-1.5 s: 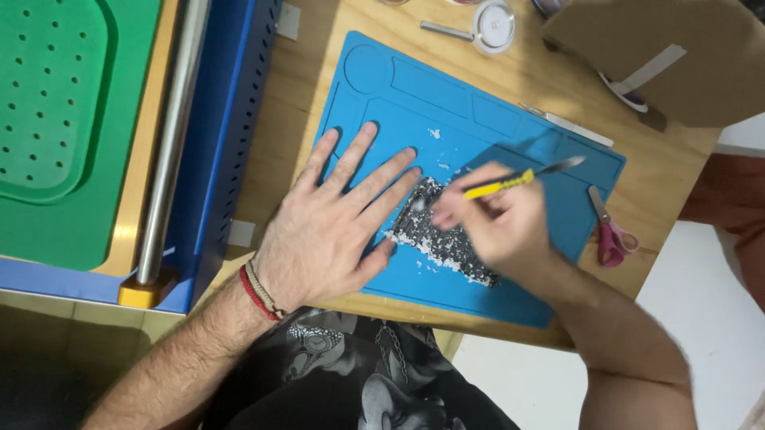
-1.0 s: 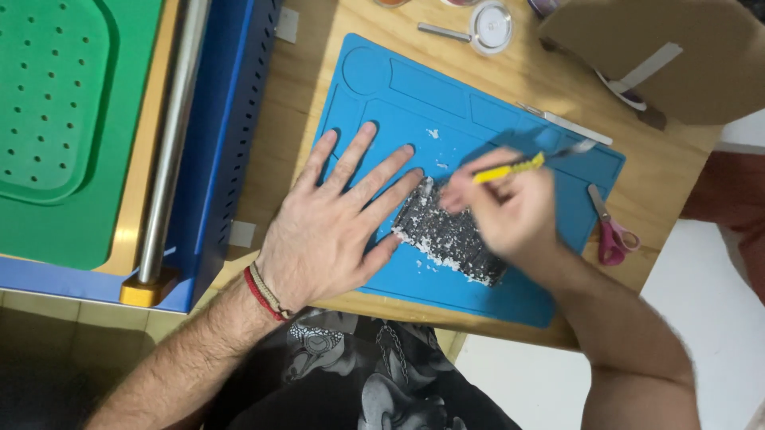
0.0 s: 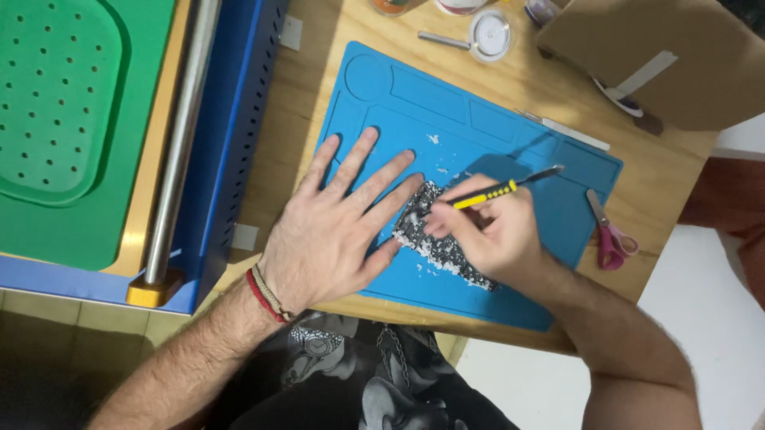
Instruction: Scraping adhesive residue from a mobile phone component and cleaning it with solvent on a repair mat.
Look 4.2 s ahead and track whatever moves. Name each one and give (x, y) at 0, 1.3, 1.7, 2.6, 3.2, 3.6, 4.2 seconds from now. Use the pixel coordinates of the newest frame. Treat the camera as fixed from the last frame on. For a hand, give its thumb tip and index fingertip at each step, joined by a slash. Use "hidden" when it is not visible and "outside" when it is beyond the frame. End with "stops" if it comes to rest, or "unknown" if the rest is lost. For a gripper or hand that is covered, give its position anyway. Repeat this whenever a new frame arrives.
yellow and black scraper tool: (484, 195) (520, 168) (492, 199) (568, 115) (580, 158) (591, 142) (582, 166)
left hand: (404, 242)/(418, 180) (408, 246)/(424, 182) (406, 246)/(424, 181) (409, 253)/(408, 177) (500, 267)/(515, 176) (485, 239)/(452, 126) (503, 195)/(474, 71)
right hand: (431, 207)/(434, 204) (463, 174)/(464, 178) (436, 209)/(438, 210) (532, 134)/(529, 134) (523, 167)/(520, 165) (536, 146)/(532, 140) (565, 190)/(560, 190)

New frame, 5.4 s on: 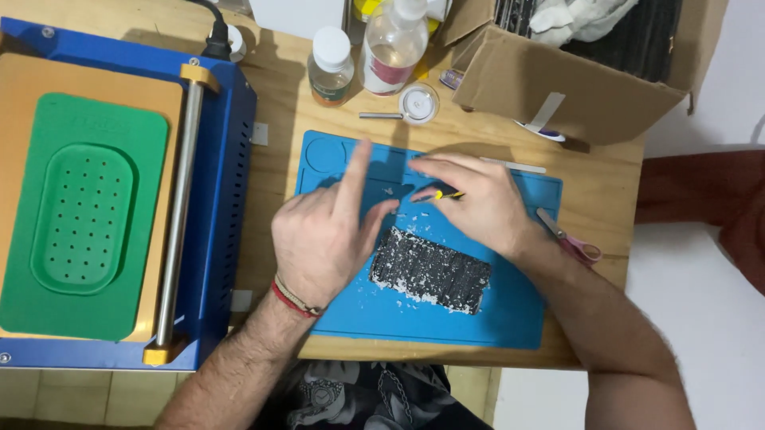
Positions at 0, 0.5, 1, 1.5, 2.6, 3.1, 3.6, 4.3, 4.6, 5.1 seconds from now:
black phone screen with adhesive residue: (430, 271) (430, 271) (430, 271) (429, 267) (525, 254) (465, 255) (409, 188) (383, 231) (367, 241) (375, 236)
yellow and black scraper tool: (447, 195) (472, 213) (487, 199) (464, 293) (617, 243) (515, 212) (421, 352) (399, 393) (400, 389) (422, 325)
left hand: (400, 199)/(362, 140) (389, 237)/(443, 178) (383, 205)/(381, 182) (374, 243)/(379, 209) (442, 279)/(446, 182) (469, 234)/(436, 161) (371, 169)/(450, 173) (344, 232)/(417, 203) (328, 242)/(387, 213) (337, 237)/(405, 215)
right hand: (422, 187)/(410, 166) (464, 283)/(400, 171) (438, 196)/(434, 191) (447, 313)/(466, 253) (577, 253)/(574, 241) (501, 227)/(499, 225) (405, 308)/(395, 276) (387, 352)/(392, 301) (384, 347)/(398, 297) (434, 320)/(436, 245)

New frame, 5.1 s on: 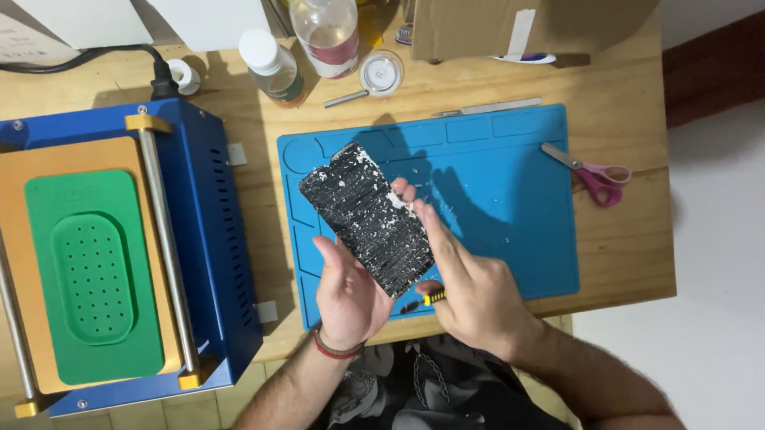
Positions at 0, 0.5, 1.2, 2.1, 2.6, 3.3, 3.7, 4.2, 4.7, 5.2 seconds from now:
black phone screen with adhesive residue: (367, 220) (366, 244) (375, 270) (392, 249) (365, 229) (338, 218) (363, 221) (329, 210) (355, 214) (362, 226)
yellow and black scraper tool: (435, 296) (437, 283) (440, 297) (476, 178) (457, 223) (463, 224) (472, 229) (466, 224) (478, 223) (491, 185)
left hand: (321, 233)/(385, 192) (321, 241)/(387, 201) (333, 261)/(371, 241) (398, 253)/(396, 224) (370, 227)/(363, 213) (342, 216)/(330, 201) (367, 218)/(353, 204) (328, 211)/(316, 201) (351, 216)/(316, 189) (357, 230)/(325, 192)
right hand: (451, 287)/(427, 214) (448, 268)/(435, 201) (419, 270)/(414, 230) (420, 208)/(417, 196) (411, 242)/(405, 237) (436, 234)/(423, 208) (429, 231)/(409, 219) (444, 222)/(438, 221) (426, 258)/(428, 189) (492, 184)/(455, 174)

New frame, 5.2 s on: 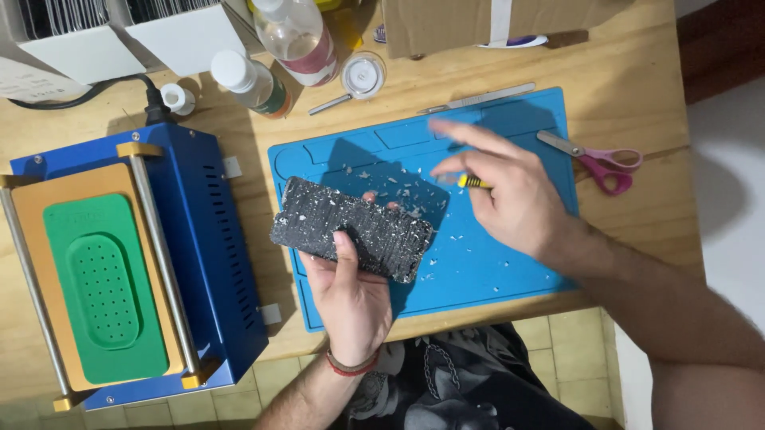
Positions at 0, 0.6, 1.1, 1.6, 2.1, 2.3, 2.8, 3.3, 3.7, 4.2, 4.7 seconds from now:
black phone screen with adhesive residue: (351, 229) (369, 223) (476, 50) (470, 46) stops
yellow and black scraper tool: (473, 182) (465, 201) (561, 23) (545, 105) (427, 107) (462, 118) (510, 77) (522, 78) stops
blue silicone repair mat: (428, 205) (428, 205) (428, 205) (428, 205) (428, 205) (428, 205) (430, 217) (433, 231) (425, 236) (420, 247) (442, 246)
pink-handled scissors: (594, 161) (594, 161) (594, 161) (594, 161) (594, 161) (594, 161) (589, 158) (584, 155) (564, 102) (608, 96) (612, 99)
left hand: (340, 234)/(311, 198) (364, 238)/(336, 198) (324, 293)/(297, 261) (368, 303)/(363, 294) (315, 230)/(284, 180) (350, 267)/(299, 218) (322, 275)/(290, 236) (324, 297)/(297, 255) (319, 302)/(288, 258) (311, 311)/(282, 265) (365, 311)/(333, 259)
right hand: (479, 179)/(439, 172) (424, 226)/(428, 218) (534, 20)/(539, 11) (532, 105)/(502, 89) (426, 101)/(397, 73) (467, 134)/(450, 91) (518, 84)/(513, 68) (544, 191)/(573, 176) (591, 136)/(577, 115) (601, 112)/(634, 98) (534, 228)/(508, 214)

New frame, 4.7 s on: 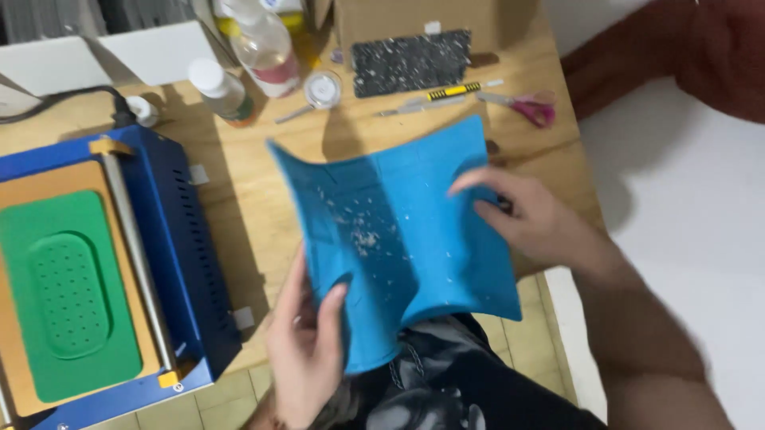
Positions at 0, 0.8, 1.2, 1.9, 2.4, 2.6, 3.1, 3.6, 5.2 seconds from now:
blue silicone repair mat: (400, 239) (541, 275) (571, 283) hidden hidden hidden hidden hidden (400, 224)
left hand: (339, 291)/(305, 249) (309, 309)/(304, 294) (309, 309)/(304, 302) (313, 305)/(306, 300) (323, 306)/(311, 305) (322, 308)/(311, 307) (321, 319)/(314, 316) (422, 333)/(420, 278) (288, 296)/(278, 270)

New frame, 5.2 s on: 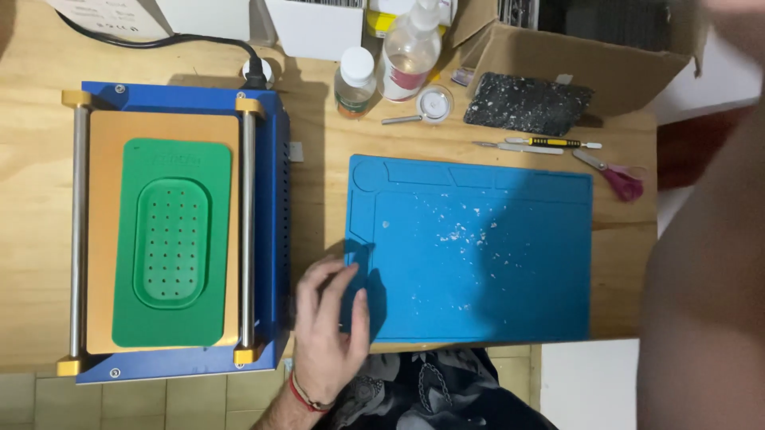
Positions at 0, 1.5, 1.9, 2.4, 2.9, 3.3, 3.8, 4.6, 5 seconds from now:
white cleaning cloth: hidden (434, 183) (553, 314) (606, 376) (490, 259) (533, 245) outside (528, 329) (509, 274)
left hand: (360, 293)/(355, 264) (343, 287)/(332, 241) (342, 284)/(333, 239) (343, 285)/(314, 243) (419, 307)/(378, 237) (422, 303)/(378, 234) (410, 291)/(367, 231) (425, 343)/(380, 258) (510, 415)/(496, 290)
right hand: (464, 62)/(454, 23) (453, 193)/(436, 186) (574, 310)/(572, 321) (491, 346)/(472, 324) (507, 293)/(501, 292) (531, 258)/(517, 257) (620, 406)/(611, 406) (540, 336)/(516, 333) (527, 282)/(517, 273)

